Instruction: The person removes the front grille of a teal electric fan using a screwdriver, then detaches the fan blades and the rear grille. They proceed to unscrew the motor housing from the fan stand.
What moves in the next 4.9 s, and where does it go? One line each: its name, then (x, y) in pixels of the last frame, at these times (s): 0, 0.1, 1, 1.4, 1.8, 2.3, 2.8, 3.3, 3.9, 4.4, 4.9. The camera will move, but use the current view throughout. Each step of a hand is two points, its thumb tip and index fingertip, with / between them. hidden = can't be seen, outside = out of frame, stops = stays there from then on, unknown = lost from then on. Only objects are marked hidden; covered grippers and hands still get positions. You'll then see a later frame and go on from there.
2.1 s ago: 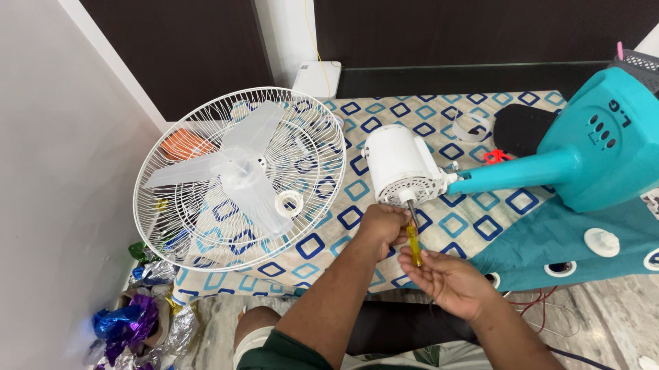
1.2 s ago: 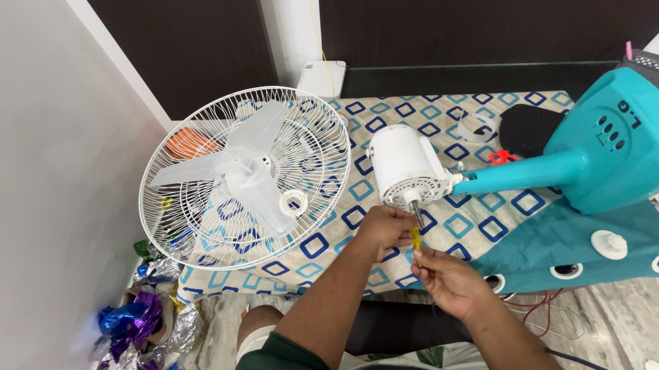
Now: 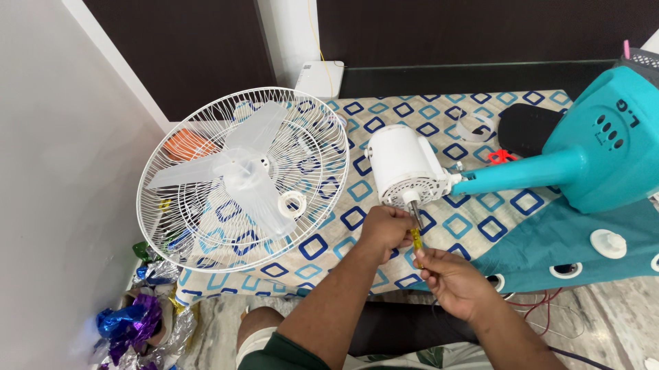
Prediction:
yellow-handled screwdriver: (417, 238) (415, 242) (437, 236) (465, 192) (453, 193) stops
left hand: (416, 222)/(412, 222) (414, 222)/(411, 221) (410, 214)/(412, 216) (405, 210)/(413, 208) (406, 208)/(415, 208) (407, 212)/(419, 211) (403, 211)/(419, 211) (401, 210)/(417, 209) (401, 210)/(416, 209) (407, 209)/(415, 209) (410, 211)/(416, 210)
right hand: (424, 251)/(413, 253) (430, 251)/(414, 255) (432, 252)/(424, 258) (455, 204)/(459, 214) (447, 202)/(447, 211) (448, 201)/(451, 213) stops

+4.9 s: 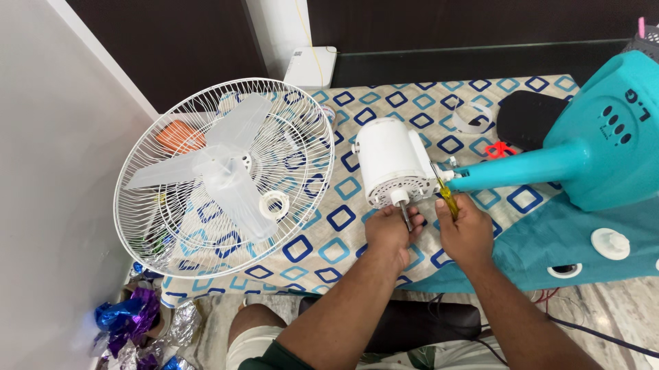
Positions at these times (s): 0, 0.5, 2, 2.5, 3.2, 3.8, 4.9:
yellow-handled screwdriver: (446, 192) (446, 192) (445, 193) (450, 194) (422, 227) (425, 226) (427, 220)
left hand: (401, 208)/(407, 207) (392, 207)/(409, 208) (352, 228)/(346, 228) (377, 215)/(377, 203) (409, 201)/(409, 153) (411, 205)/(413, 156) (409, 207)/(413, 159)
right hand: (437, 200)/(445, 211) (437, 200)/(445, 208) (436, 202)/(444, 211) (445, 200)/(448, 211) (430, 230)/(411, 236) (431, 228)/(414, 234) (427, 223)/(423, 232)

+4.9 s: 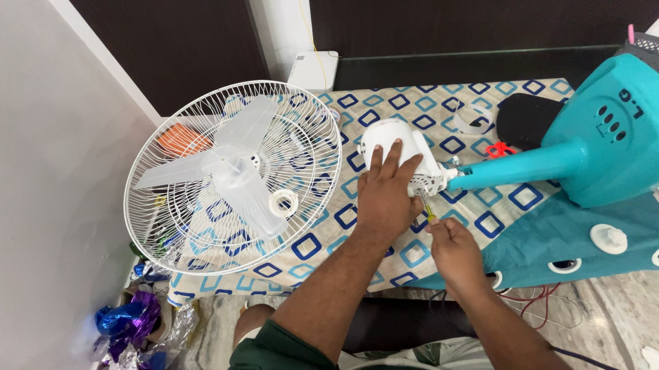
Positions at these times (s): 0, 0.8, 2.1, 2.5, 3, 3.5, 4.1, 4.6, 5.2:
left hand: (414, 204)/(418, 157) (405, 197)/(403, 158) (426, 239)/(443, 249) (445, 235)/(438, 248) (442, 235)/(446, 243) (432, 235)/(446, 245) (433, 228)/(453, 232) (448, 232)/(450, 247) (450, 234)/(456, 251)
right hand: (431, 220)/(426, 229) (431, 220)/(428, 228) (435, 220)/(427, 225) (429, 218)/(431, 223) (439, 210)/(426, 224) (436, 217)/(431, 226) (448, 216)/(426, 227) (431, 217)/(433, 225) (435, 215)/(433, 229)

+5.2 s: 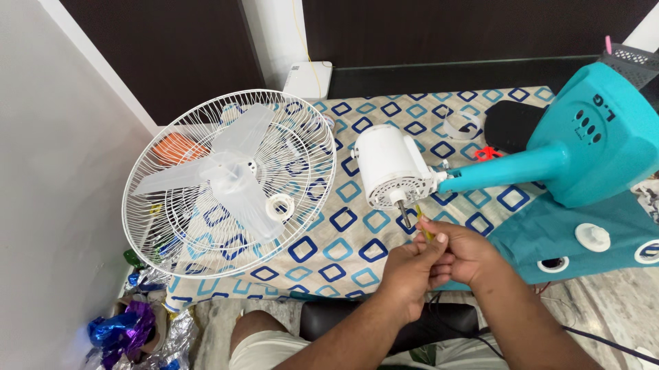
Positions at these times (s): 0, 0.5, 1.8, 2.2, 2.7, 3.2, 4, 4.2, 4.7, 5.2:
yellow-handled screwdriver: (423, 225) (425, 226) (422, 226) (422, 226) (423, 227) (422, 226) (416, 223) (418, 226) (424, 228) (445, 223)
left hand: (440, 236)/(447, 253) (426, 236)/(444, 245) (435, 245)/(445, 257) (435, 245)/(443, 258) (421, 240)/(442, 246) (425, 242)/(443, 250) (419, 236)/(443, 248) (415, 235)/(447, 246) (414, 230)/(447, 251) (383, 216)/(377, 215)
right hand: (426, 218)/(424, 232) (432, 220)/(419, 227) (429, 225)/(424, 237) (428, 225)/(423, 237) (435, 223)/(415, 231) (428, 220)/(420, 236) (425, 223)/(411, 236) (423, 224)/(405, 234) (422, 223)/(422, 226) (432, 219)/(433, 221)

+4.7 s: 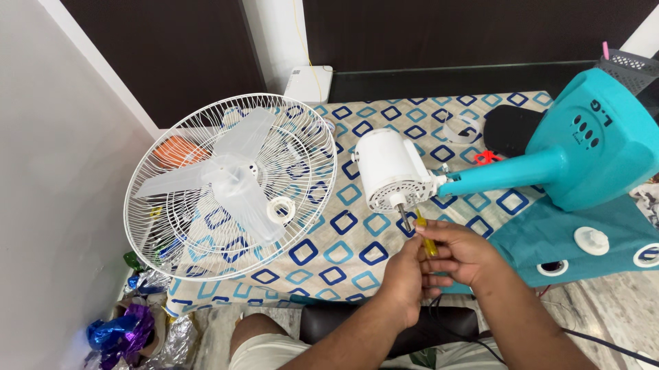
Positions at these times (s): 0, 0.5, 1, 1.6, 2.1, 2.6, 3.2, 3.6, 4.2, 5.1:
yellow-handled screwdriver: (425, 231) (446, 227) (435, 209) (424, 221) (425, 219) (424, 215) (425, 216) (425, 216) (424, 215) (440, 221)
left hand: (415, 234)/(448, 255) (384, 220)/(378, 218) (367, 215)/(348, 186) (368, 217)/(353, 193) stops
right hand: (423, 226)/(423, 230) (433, 222)/(434, 224) (416, 198)/(415, 205) (412, 196)/(416, 203) (415, 198)/(412, 202) (410, 197)/(412, 205) (412, 197)/(415, 205) (411, 197)/(415, 205) (412, 197)/(415, 206) (421, 221)/(430, 227)

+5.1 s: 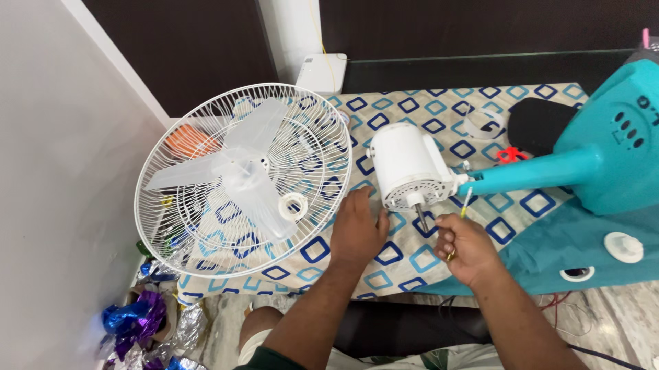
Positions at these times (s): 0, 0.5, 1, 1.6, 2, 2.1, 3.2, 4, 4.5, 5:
yellow-handled screwdriver: (460, 220) (454, 222) (444, 223) (442, 227) (440, 227) (440, 226) (417, 240) (411, 233) (412, 230) (411, 224)
left hand: (385, 213)/(370, 188) (400, 236)/(398, 228) (423, 244)/(426, 233) (363, 222)/(355, 223) (354, 216)/(345, 212) (353, 216)/(343, 210) (400, 208)/(382, 173) (398, 208)/(380, 172) (394, 210)/(385, 189) (392, 211)/(383, 190)
right hand: (441, 219)/(449, 226) (438, 227)/(440, 232) (431, 238)/(434, 242) (421, 236)/(420, 235) (420, 238)/(420, 235) (421, 239)/(420, 235) (420, 230)/(403, 238) (414, 230)/(400, 237) (415, 227)/(405, 231) (407, 229)/(410, 230)

